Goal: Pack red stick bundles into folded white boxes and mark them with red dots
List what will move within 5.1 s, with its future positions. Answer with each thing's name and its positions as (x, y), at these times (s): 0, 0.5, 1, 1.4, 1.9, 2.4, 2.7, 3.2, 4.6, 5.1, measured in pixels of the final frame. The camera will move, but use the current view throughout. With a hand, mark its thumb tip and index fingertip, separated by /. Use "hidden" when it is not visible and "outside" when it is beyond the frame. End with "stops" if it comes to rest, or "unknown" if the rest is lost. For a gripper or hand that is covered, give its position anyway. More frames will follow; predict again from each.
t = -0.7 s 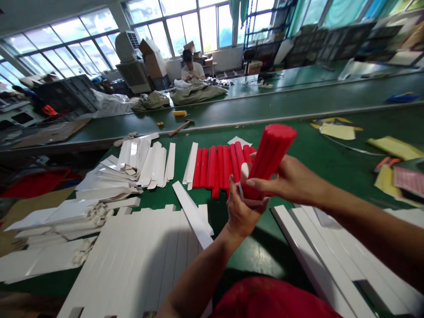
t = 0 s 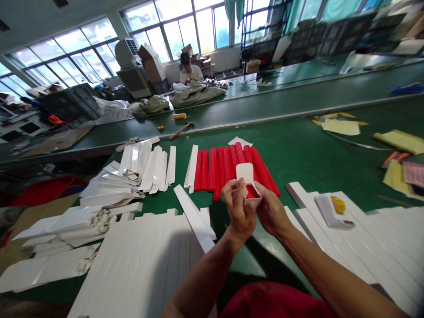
long white box: (249, 193) (253, 194) (251, 204) (249, 204) (253, 206) (266, 211) (271, 211) (268, 214) (255, 202) (252, 205)
left hand: (253, 205)/(243, 181) (246, 195)/(248, 182) (250, 191)/(251, 176) (252, 194)/(253, 183) (248, 204)/(252, 190) (249, 203)/(258, 191) (254, 206)/(265, 195) (252, 207)/(261, 196) (256, 205)/(250, 181) (254, 212)/(260, 194)
right hand: (255, 185)/(246, 183) (261, 183)/(252, 182) (242, 199)/(250, 177) (240, 202)/(245, 179) (238, 208)/(240, 183) (353, 209)/(346, 210) (343, 211)/(342, 216) (351, 220)/(349, 223) (259, 198)/(264, 205) (259, 204)/(265, 209)

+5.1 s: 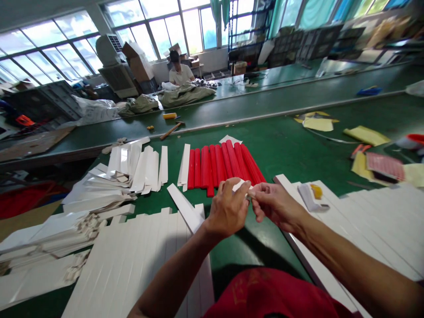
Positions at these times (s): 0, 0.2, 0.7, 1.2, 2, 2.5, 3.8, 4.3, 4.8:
long white box: (243, 193) (240, 194) (241, 195) (276, 236) (280, 221) stops
long white box: (187, 212) (187, 212) (187, 212) (187, 212) (242, 209) (224, 205) (232, 186) (243, 184) (250, 192)
red stick bundle: hidden hidden (233, 160) (233, 160) (233, 160) (233, 160) hidden hidden (268, 156)
left hand: (245, 200)/(250, 183) (239, 206)/(245, 182) (249, 207)/(244, 176) (182, 225)/(194, 200) (240, 196)/(243, 190) (232, 187)/(219, 178) (241, 188)/(220, 168) (252, 191)/(233, 172) (261, 198)/(242, 180)
right hand: (249, 191)/(255, 197) (241, 197)/(247, 198) (239, 208)/(241, 204) (272, 230)/(275, 228) (252, 232)/(249, 215) (241, 202)/(235, 195) unknown

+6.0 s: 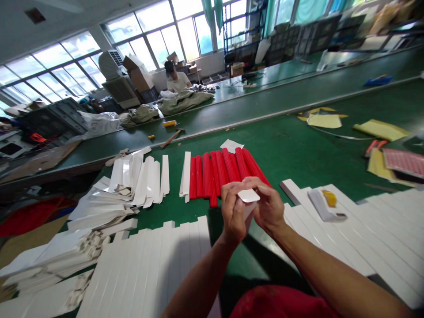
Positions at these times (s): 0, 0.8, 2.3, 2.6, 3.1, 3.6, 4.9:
long white box: (248, 205) (241, 213) (249, 218) (251, 218) (249, 218) (236, 215) (240, 207)
left hand: (241, 200)/(246, 188) (242, 198)/(244, 186) (242, 208)/(246, 195) (244, 210)/(250, 198) (238, 209)/(246, 197) (233, 201)/(235, 187) (240, 212)/(240, 189)
right hand: (257, 189)/(247, 190) (234, 209)/(235, 184) (346, 206)/(339, 209) (335, 202)/(333, 207) (340, 215)/(342, 220) (315, 214)/(324, 220) (238, 205)/(252, 219)

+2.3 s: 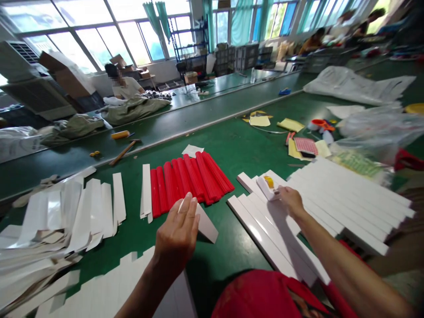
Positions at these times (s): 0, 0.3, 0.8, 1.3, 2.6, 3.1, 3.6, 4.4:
long white box: (203, 223) (206, 222) (202, 223) (174, 233) (172, 227) (175, 224) (190, 223) (234, 228)
left hand: (196, 214)/(198, 201) (198, 215)/(201, 203) (194, 216)/(198, 202) (188, 210)/(188, 194) (195, 219)/(191, 196) (190, 227)/(181, 194) (175, 208)/(160, 186) (140, 206)/(140, 202)
right hand: (279, 185)/(275, 188) (273, 183)/(272, 188) (277, 193)/(278, 196) (261, 198)/(267, 200) (190, 213)/(207, 222) (192, 217)/(203, 209) (201, 226)/(205, 220) (234, 230)/(242, 235)

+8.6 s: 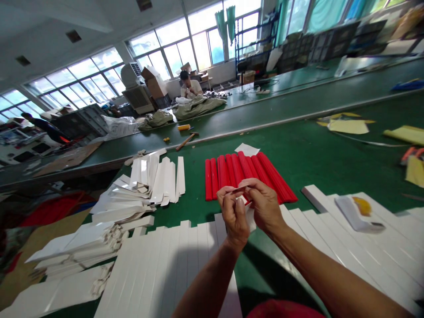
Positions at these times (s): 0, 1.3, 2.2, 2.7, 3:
long white box: (245, 208) (244, 205) (252, 206) (254, 206) (257, 208)
left hand: (237, 199)/(241, 197) (249, 196)/(250, 185) (245, 198)/(252, 185) (246, 196)/(253, 183) (249, 200)/(256, 187)
right hand: (244, 190)/(241, 188) (237, 203)/(238, 184) (243, 208)/(237, 184) (375, 211)/(375, 217) (374, 210)/(371, 214)

